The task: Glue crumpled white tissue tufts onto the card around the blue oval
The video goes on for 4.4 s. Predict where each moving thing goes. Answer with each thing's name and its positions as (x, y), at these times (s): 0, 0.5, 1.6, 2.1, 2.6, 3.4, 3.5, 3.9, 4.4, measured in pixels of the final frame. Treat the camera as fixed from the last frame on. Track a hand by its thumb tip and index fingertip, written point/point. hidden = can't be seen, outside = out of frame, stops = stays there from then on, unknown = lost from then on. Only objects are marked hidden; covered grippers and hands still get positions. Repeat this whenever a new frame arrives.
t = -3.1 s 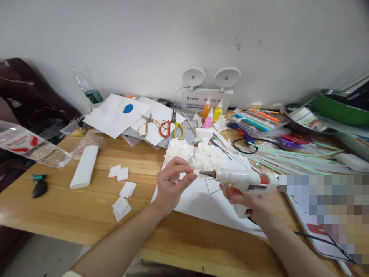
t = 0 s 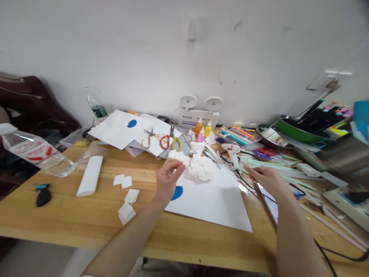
small crumpled white tissue tuft: (186, 165) (170, 181) (170, 185) stops
left hand: (184, 167)/(184, 167) (167, 181)/(168, 180) (165, 189)/(165, 193) (164, 189)/(164, 195) (165, 190)/(165, 196) (169, 188)/(167, 188) stops
right hand: (241, 166)/(251, 181) (206, 176)/(212, 188) (208, 180)/(216, 191) stops

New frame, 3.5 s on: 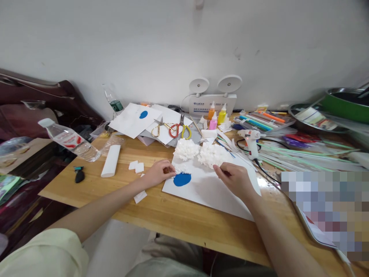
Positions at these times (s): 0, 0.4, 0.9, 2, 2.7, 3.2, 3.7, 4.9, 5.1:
left hand: (177, 174)/(175, 173) (175, 174)/(174, 173) (174, 174)/(174, 173) (170, 186)/(171, 190) (212, 256)/(203, 256) (159, 172)/(156, 166) (136, 139)/(136, 133) (220, 208)/(232, 215) (218, 205)/(229, 211)
right hand: (215, 167)/(225, 179) (216, 167)/(227, 179) (216, 167)/(225, 178) (217, 167)/(226, 179) (215, 168)/(223, 180) (238, 156)/(239, 169) (281, 150)/(268, 161) (242, 151)/(241, 153) (242, 150)/(241, 151)

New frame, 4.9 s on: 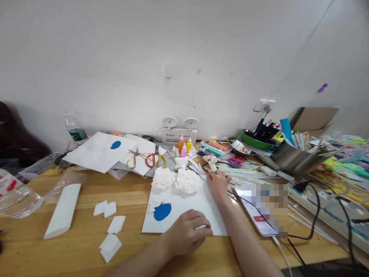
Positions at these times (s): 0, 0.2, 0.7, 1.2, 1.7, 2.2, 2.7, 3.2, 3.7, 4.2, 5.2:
narrow white tissue strip: hidden hidden hidden hidden (207, 186) (193, 202) (189, 201) (189, 199) (191, 203) (189, 203) (188, 199)
left hand: (204, 232)/(214, 235) (202, 230)/(211, 232) (203, 229)/(212, 232) (204, 232)/(213, 233) (196, 206)/(200, 204) (187, 188)/(188, 189) (191, 205)/(191, 211) (192, 200)/(194, 207) (191, 208)/(192, 216) (192, 204)/(193, 211) (188, 200)/(191, 204)
right hand: (209, 175)/(209, 177) (209, 174)/(209, 175) (208, 173)/(208, 174) (207, 170)/(206, 173) (207, 173)/(205, 178) (189, 189)/(189, 199) (189, 193)/(188, 196) (191, 194)/(188, 192) (192, 200)/(192, 202) (193, 201)/(195, 205) (191, 200)/(192, 203)

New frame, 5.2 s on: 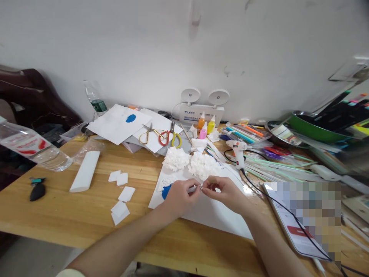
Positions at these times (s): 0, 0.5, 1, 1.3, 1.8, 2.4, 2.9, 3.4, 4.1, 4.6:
left hand: (199, 188)/(203, 193) (198, 189)/(203, 192) (198, 188)/(204, 191) (197, 185)/(204, 186) (198, 181)/(199, 184) (198, 182)/(200, 185) (197, 183)/(202, 185) (197, 183)/(203, 184) (197, 180)/(200, 181) (197, 180)/(201, 180)
right hand: (203, 189)/(203, 192) (203, 187)/(203, 189) (202, 185)/(203, 186) (203, 182)/(200, 181) (202, 181)/(202, 182) (202, 183)/(203, 185) (202, 184)/(202, 185) (202, 182)/(202, 185) (204, 180)/(205, 184) (202, 182)/(201, 184)

